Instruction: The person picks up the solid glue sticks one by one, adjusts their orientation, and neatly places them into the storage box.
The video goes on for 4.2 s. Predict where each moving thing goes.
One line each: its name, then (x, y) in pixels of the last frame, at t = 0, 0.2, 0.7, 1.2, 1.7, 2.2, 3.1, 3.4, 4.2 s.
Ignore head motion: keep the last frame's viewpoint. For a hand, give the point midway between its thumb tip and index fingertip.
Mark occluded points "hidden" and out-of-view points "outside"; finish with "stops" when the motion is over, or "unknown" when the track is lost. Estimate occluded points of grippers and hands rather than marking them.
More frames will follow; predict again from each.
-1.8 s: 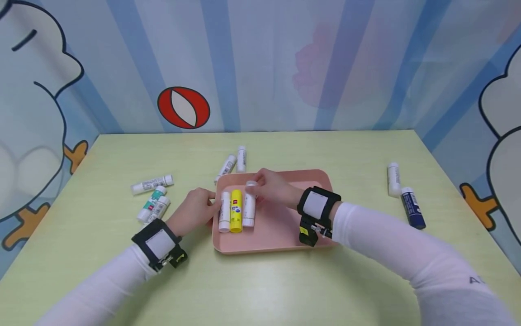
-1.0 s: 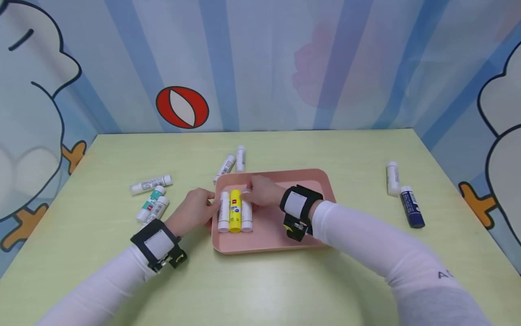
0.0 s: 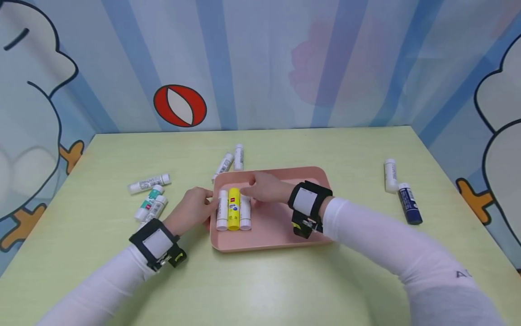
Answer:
navy blue glue stick: (409, 204) (409, 204) (409, 204) (409, 204) (409, 204) (409, 204) (409, 204) (408, 204) (401, 179)
right hand: (246, 188) (250, 188) (286, 162) (341, 157) (385, 175) (398, 189) (396, 203) (396, 202) (388, 178)

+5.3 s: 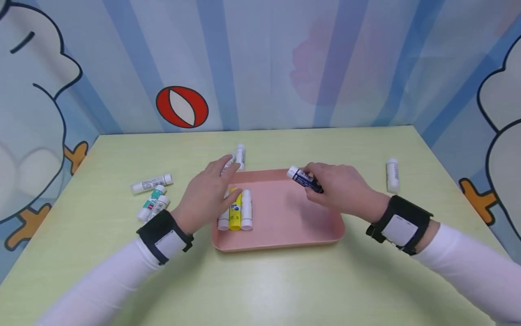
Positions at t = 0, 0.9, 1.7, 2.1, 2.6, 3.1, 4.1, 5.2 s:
navy blue glue stick: (306, 180) (277, 201) (271, 194) (266, 172) (270, 175) (275, 171) (263, 207) (259, 208)
left hand: (242, 178) (265, 196) (255, 197) (255, 182) (262, 183) (239, 183) (224, 201) (224, 203)
right hand: (301, 181) (275, 201) (277, 180) (286, 158) (279, 165) (284, 159) (259, 189) (255, 191)

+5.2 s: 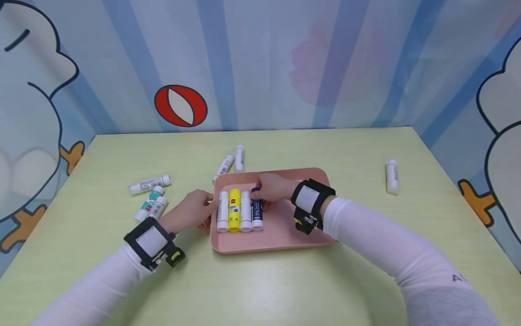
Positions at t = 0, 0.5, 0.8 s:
right hand: (254, 192) (267, 178) (294, 159)

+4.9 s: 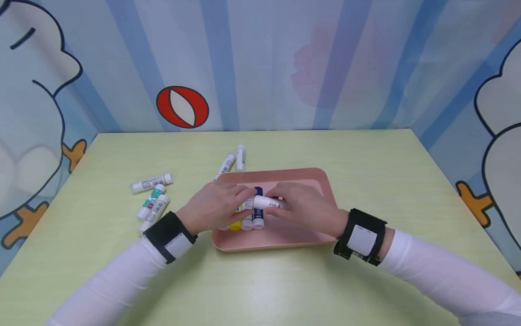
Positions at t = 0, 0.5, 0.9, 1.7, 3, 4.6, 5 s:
white glue stick: (267, 204) (266, 207) (266, 199) (263, 185) (276, 197) (269, 209) (270, 208)
left hand: (253, 202) (251, 207) (247, 204) (250, 197) (225, 199) stops
right hand: (267, 205) (264, 208) (266, 195) (275, 173) (275, 179) (264, 191) (265, 188)

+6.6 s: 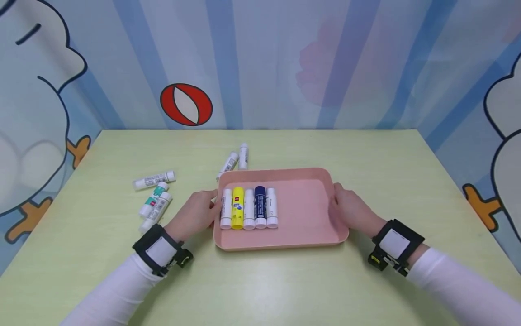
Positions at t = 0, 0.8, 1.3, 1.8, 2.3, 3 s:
white glue stick with gray print: (156, 212) (156, 212) (155, 211) (163, 212) (165, 210) (190, 186)
left hand: (227, 200) (182, 211) (168, 209) (168, 212) (169, 210) (192, 191)
right hand: (325, 192) (325, 192) (325, 193) (325, 193) (325, 193) (320, 170)

